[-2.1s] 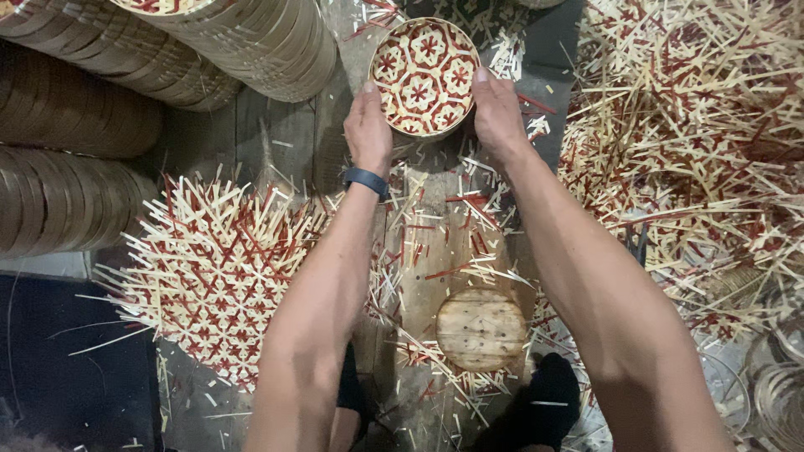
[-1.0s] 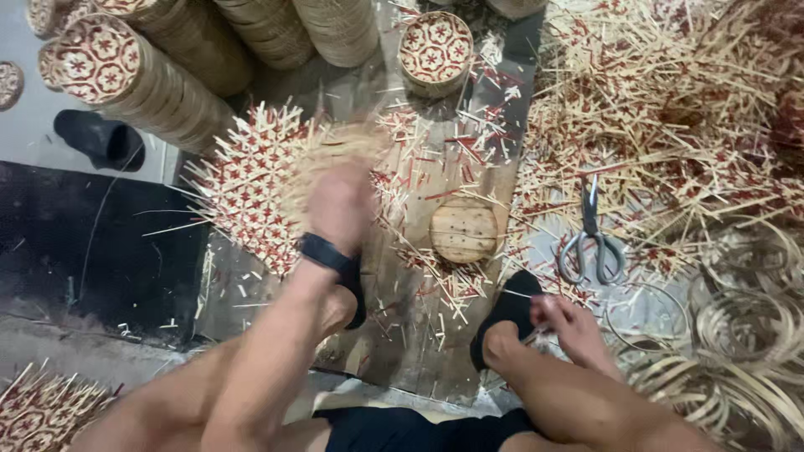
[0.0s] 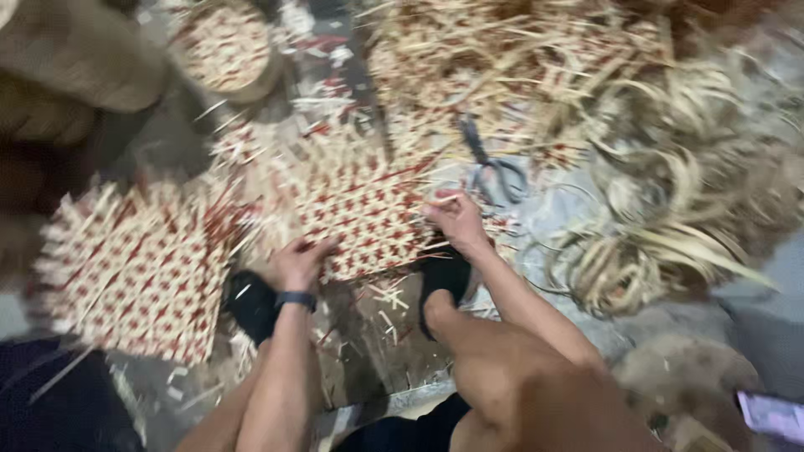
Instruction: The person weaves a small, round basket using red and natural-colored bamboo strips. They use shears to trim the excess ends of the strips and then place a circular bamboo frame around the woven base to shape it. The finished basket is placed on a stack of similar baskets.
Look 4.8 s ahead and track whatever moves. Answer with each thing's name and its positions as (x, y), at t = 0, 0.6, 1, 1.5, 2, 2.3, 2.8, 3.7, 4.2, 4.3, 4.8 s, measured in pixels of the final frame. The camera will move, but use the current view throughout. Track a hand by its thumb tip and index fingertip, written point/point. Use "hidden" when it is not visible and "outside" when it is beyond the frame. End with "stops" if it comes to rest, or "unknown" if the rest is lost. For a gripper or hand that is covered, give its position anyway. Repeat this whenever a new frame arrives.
thin bamboo ring: hidden hidden hidden (392, 266) (334, 152) (361, 184) (373, 213) stops
left hand: (332, 242)/(323, 240) (357, 197)/(345, 182) (381, 168)/(402, 173) (300, 164)/(337, 223) (232, 163)/(271, 166) (288, 152)/(317, 162) (319, 161)/(314, 192) (340, 217)/(330, 210) (341, 218)/(330, 216) (340, 217)/(329, 213) (346, 222)/(335, 215)
right hand: (429, 209)/(435, 195) (509, 189)/(508, 184) (420, 185)/(415, 157) (349, 215)/(350, 196) (399, 116)/(385, 112) (416, 130)/(403, 160) (393, 143)/(423, 165) (408, 195)/(412, 187) stops

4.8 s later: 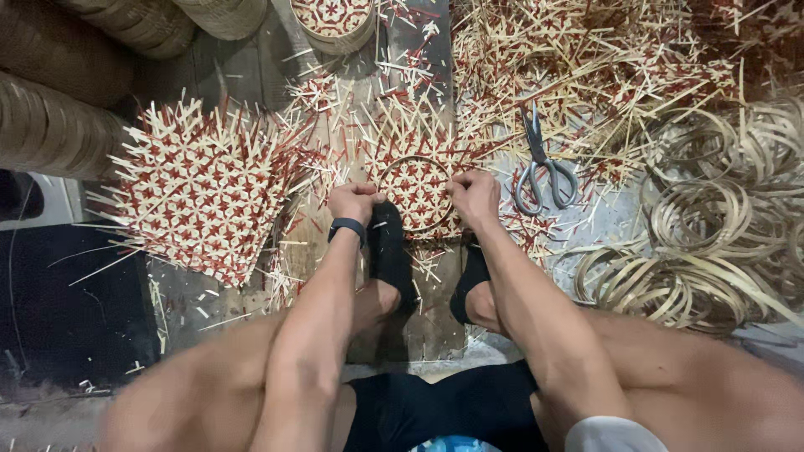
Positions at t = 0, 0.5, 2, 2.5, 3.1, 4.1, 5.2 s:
red and cream woven bamboo mat: (413, 186) (413, 186) (418, 192) (409, 200) (418, 151) (419, 153) (429, 163)
thin bamboo ring: (413, 193) (417, 193) (417, 207) (409, 212) (412, 150) (400, 163) (421, 179)
gray-handled shears: (540, 161) (540, 161) (540, 161) (540, 161) (540, 161) (514, 197) (485, 194)
round wooden mold block: hidden hidden hidden hidden hidden (402, 166) (424, 182)
left hand: (383, 197)/(374, 188) (388, 190)/(378, 184) (417, 162)/(401, 159) (385, 189)/(383, 196) (387, 154)/(376, 134) (404, 201)/(394, 162) (433, 204)/(417, 161)
right hand: (451, 184)/(454, 180) (452, 184)/(456, 179) (436, 174)/(445, 175) (391, 170)/(411, 176) (631, 119)/(628, 113) (501, 224)/(510, 212) (496, 204)/(510, 199)

